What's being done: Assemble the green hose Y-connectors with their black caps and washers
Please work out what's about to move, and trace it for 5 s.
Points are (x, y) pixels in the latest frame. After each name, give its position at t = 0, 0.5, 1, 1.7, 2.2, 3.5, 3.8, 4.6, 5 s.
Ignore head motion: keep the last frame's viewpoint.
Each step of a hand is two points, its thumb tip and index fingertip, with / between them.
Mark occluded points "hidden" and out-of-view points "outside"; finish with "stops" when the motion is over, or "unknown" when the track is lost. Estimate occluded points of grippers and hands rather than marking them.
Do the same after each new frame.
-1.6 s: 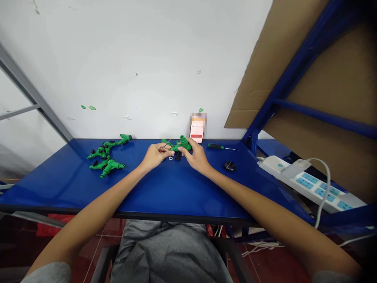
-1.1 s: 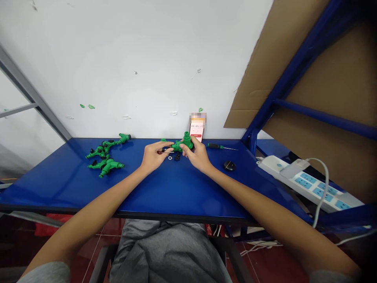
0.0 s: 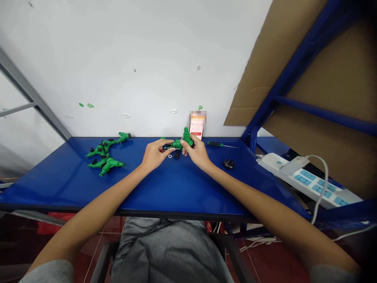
green hose Y-connector: (185, 139) (184, 141) (180, 145) (177, 149) (177, 151) (182, 147) (183, 148) (184, 144) (186, 145)
thin screwdriver: (166, 149) (165, 148) (164, 148) (162, 147) (163, 145) (164, 151) (166, 152) (171, 150) (173, 148)
black threaded cap: hidden hidden hidden hidden hidden (175, 144) (174, 146) (182, 143) (185, 143)
white ring washer: hidden hidden hidden hidden hidden hidden (174, 146) (182, 143) (184, 143)
left hand: (175, 149)/(174, 142) (171, 144)/(172, 143) (169, 150)/(170, 143) (166, 148)/(168, 147) (168, 148)/(169, 146) (176, 152)/(171, 149) (176, 151)/(175, 144) (170, 147)/(171, 146) (172, 150)/(173, 156)
right hand: (180, 141)/(183, 143) (178, 141)/(182, 143) (176, 147)/(180, 148) (176, 151)/(178, 150) (183, 152)/(181, 147) (175, 147)/(176, 145) (176, 153)/(174, 147) (180, 148)/(179, 143) (181, 146)/(181, 140)

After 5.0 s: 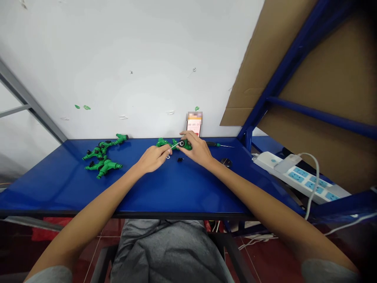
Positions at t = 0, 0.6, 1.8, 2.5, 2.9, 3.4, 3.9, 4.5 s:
thin screwdriver: (171, 149) (175, 153) (175, 153) (174, 152) (173, 152) (175, 153) (174, 153) (163, 150)
white ring washer: (181, 143) (183, 146) (182, 146) (180, 145) (180, 147) (181, 147) (179, 145) (167, 147)
left hand: (170, 150)/(171, 157) (176, 154)/(177, 163) (177, 154)/(177, 162) (177, 153)/(175, 162) (175, 154)/(174, 162) (177, 153)/(176, 161) (177, 151)/(175, 159) (164, 153)/(169, 150)
right hand: (179, 146)/(178, 140) (177, 147)/(179, 139) (178, 144)/(181, 143) (177, 145)/(180, 144) (177, 146)/(179, 143) (177, 146)/(180, 144) (176, 147)/(181, 146) (182, 148)/(186, 144)

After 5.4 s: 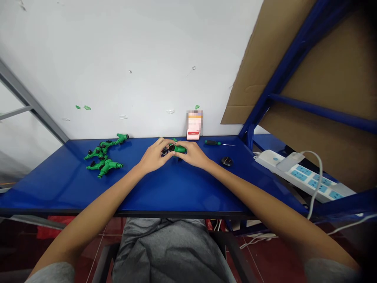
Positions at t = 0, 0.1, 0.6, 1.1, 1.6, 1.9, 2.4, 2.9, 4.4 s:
green hose Y-connector: (180, 149) (180, 149) (177, 151) (181, 149) (180, 150) (180, 150) (182, 145) (183, 142) (181, 146)
thin screwdriver: hidden hidden hidden (164, 152) (163, 148) (165, 149) (159, 145) (170, 155) (171, 149)
black threaded cap: (172, 148) (172, 148) (172, 148) (172, 148) (172, 148) (170, 150) (161, 150) (167, 157) (167, 157)
left hand: (174, 152)/(174, 145) (174, 152)/(174, 146) (172, 148)/(167, 154) (173, 153)/(170, 148) (171, 153)/(167, 151) (171, 151)/(170, 147) (163, 148)/(163, 143) (173, 158)/(173, 158) (170, 150)/(170, 153)
right hand: (172, 153)/(171, 148) (172, 153)/(171, 149) (171, 154)/(170, 150) (172, 153)/(175, 149) (173, 154)/(176, 149) (173, 155)/(175, 150) (176, 148)/(177, 141) (177, 145)/(175, 139) (174, 149)/(172, 145)

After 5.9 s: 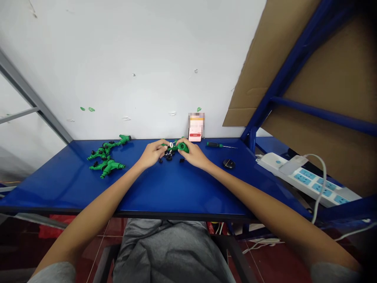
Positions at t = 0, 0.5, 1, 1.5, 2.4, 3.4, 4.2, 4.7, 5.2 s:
green hose Y-connector: (110, 165) (110, 165) (110, 165) (110, 165) (110, 165) (106, 165) (166, 136) (167, 139) (172, 143)
thin screwdriver: (166, 148) (163, 149) (164, 149) (164, 148) (153, 144) (113, 154) (162, 134) (162, 136) (161, 138)
white ring washer: (171, 145) (178, 153) stops
left hand: (168, 147)/(171, 148) (163, 148)/(168, 149) (177, 157)/(176, 147) (173, 150)/(171, 150) (160, 145)/(156, 149) (122, 166)/(118, 159) (174, 135)/(165, 139) (173, 138)/(166, 144) (176, 142)/(171, 142)
right hand: (180, 151)/(177, 147) (184, 150)/(179, 144) (177, 155)/(172, 140) (175, 155)/(173, 141) (181, 163)/(180, 157) (191, 157)/(190, 156) (185, 162)/(186, 161) (180, 154)/(182, 155) (175, 148)/(174, 143)

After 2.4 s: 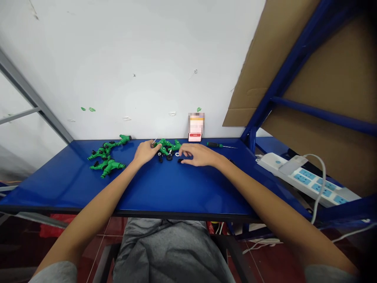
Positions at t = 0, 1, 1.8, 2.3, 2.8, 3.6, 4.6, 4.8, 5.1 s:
green hose Y-connector: (111, 165) (107, 165) (166, 136) (167, 139) (172, 143) (186, 142) stops
thin screwdriver: (153, 144) (114, 154) (162, 134) (162, 137) (161, 138) (167, 140) (167, 139) (168, 141) (165, 145)
left hand: (161, 145)/(157, 149) (122, 166)/(118, 159) (174, 135)/(165, 139) (173, 138)/(166, 144) (176, 142)/(171, 142) (177, 147)/(174, 144) (175, 147)/(173, 145) (176, 147)/(173, 144) (173, 146)/(172, 146)
right hand: (182, 162)/(180, 157) (191, 157)/(190, 156) (186, 162)/(187, 161) (180, 154)/(182, 155) (176, 148)/(174, 143) (182, 148)/(185, 144) (180, 147)/(185, 139) (179, 147)/(186, 141) (178, 149)/(182, 149)

